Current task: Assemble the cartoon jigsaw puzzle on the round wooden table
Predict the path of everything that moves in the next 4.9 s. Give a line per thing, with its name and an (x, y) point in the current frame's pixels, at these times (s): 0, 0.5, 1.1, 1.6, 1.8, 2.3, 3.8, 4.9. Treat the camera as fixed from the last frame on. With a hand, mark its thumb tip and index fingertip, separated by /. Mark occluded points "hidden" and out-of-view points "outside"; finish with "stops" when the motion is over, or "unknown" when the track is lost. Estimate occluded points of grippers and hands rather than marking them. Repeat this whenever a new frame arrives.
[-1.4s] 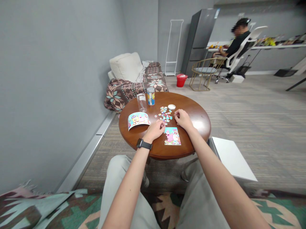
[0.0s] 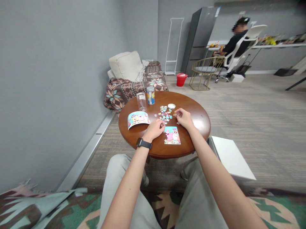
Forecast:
left hand: (163, 126)/(164, 128) (163, 126)/(164, 128) (163, 126)/(164, 128) (163, 126)/(164, 128) (163, 126)/(164, 128) (163, 126)/(164, 128) (160, 124)/(162, 124) (161, 110)/(161, 110)

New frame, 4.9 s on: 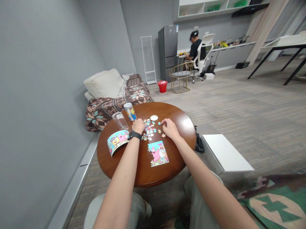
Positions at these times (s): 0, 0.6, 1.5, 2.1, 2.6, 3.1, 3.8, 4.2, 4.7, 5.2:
yellow and pink jigsaw piece: hidden (143, 141) (145, 154) (146, 156) (145, 155) (144, 153) stops
left hand: (145, 125)/(145, 125) (142, 142)/(144, 143) (147, 157)/(146, 156) (147, 159)/(145, 159) (147, 157)/(144, 157) (145, 156)/(144, 155) stops
right hand: (165, 126)/(161, 125) (166, 126)/(162, 125) (166, 136)/(163, 135) (163, 137)/(163, 137) (162, 137)/(158, 134) (162, 137)/(159, 133) (159, 128)/(156, 126) (154, 126)/(154, 126) (155, 126)/(156, 128) (155, 127)/(153, 127)

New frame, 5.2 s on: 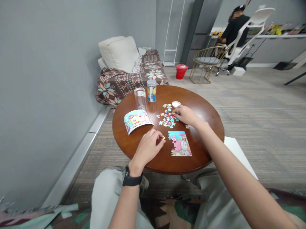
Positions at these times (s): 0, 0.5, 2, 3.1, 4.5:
yellow jigsaw piece: hidden (177, 112) (176, 141) (172, 145) (172, 146)
left hand: (164, 140)/(163, 140) (163, 140)/(163, 140) (178, 142)/(179, 146) (172, 155)/(169, 152) (160, 136)/(162, 137)
right hand: (175, 114)/(172, 113) (179, 112)/(174, 112) (177, 144)/(180, 146) (174, 143)/(170, 143) (188, 128)/(186, 127)

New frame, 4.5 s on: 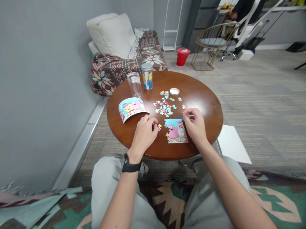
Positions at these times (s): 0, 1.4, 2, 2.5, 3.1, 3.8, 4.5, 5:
left hand: (155, 125)/(158, 126) (157, 125)/(157, 127) (155, 126)/(157, 127) (157, 125)/(160, 127) (162, 128)/(165, 116) (162, 126)/(163, 116) (161, 126)/(160, 115) (160, 126)/(160, 116)
right hand: (185, 116)/(183, 114) (190, 116)/(186, 114) (190, 117)/(185, 111) (184, 114)/(182, 112) (174, 122)/(167, 116) (175, 120)/(170, 115) (158, 103)/(159, 103) (163, 92)/(161, 92)

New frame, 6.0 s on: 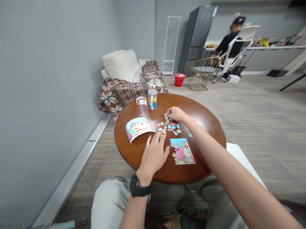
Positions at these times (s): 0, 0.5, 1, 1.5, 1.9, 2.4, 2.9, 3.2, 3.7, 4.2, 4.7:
yellow multicolored jigsaw piece: hidden (167, 120) (167, 120) (168, 121) (168, 120) (171, 131) (174, 143) (174, 144) (173, 144) (173, 144) (174, 149)
left hand: (167, 146)/(166, 134) (167, 146)/(166, 135) (168, 146)/(166, 135) (167, 146)/(166, 135) (167, 146)/(166, 135) (166, 145)/(168, 138) (175, 149)/(173, 145) (175, 149)/(175, 143) (173, 146)/(174, 146) (173, 146)/(173, 147) (171, 154)/(172, 157)
right hand: (169, 116)/(166, 116) (169, 119)/(167, 118) (169, 120)/(168, 120) (170, 120)/(167, 120) (170, 121)/(168, 121) (171, 133)/(170, 130) (173, 140)/(172, 141) (173, 142)/(171, 142) (173, 144)/(170, 143) (173, 144)/(170, 142) (175, 145)/(172, 147)

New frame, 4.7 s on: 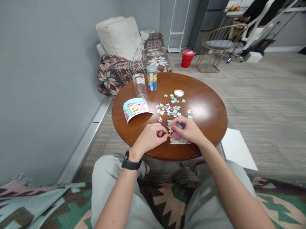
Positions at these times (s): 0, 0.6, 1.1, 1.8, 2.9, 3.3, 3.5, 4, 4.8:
left hand: (167, 135)/(167, 137) (172, 139)/(167, 136) (172, 139)/(167, 137) (171, 135)/(172, 132) (171, 135)/(171, 130) (165, 128)/(172, 126) stops
right hand: (171, 126)/(168, 128) (172, 129)/(170, 131) (172, 127)/(170, 130) (178, 124)/(172, 125) (180, 122)/(173, 124) (184, 119)/(178, 118) stops

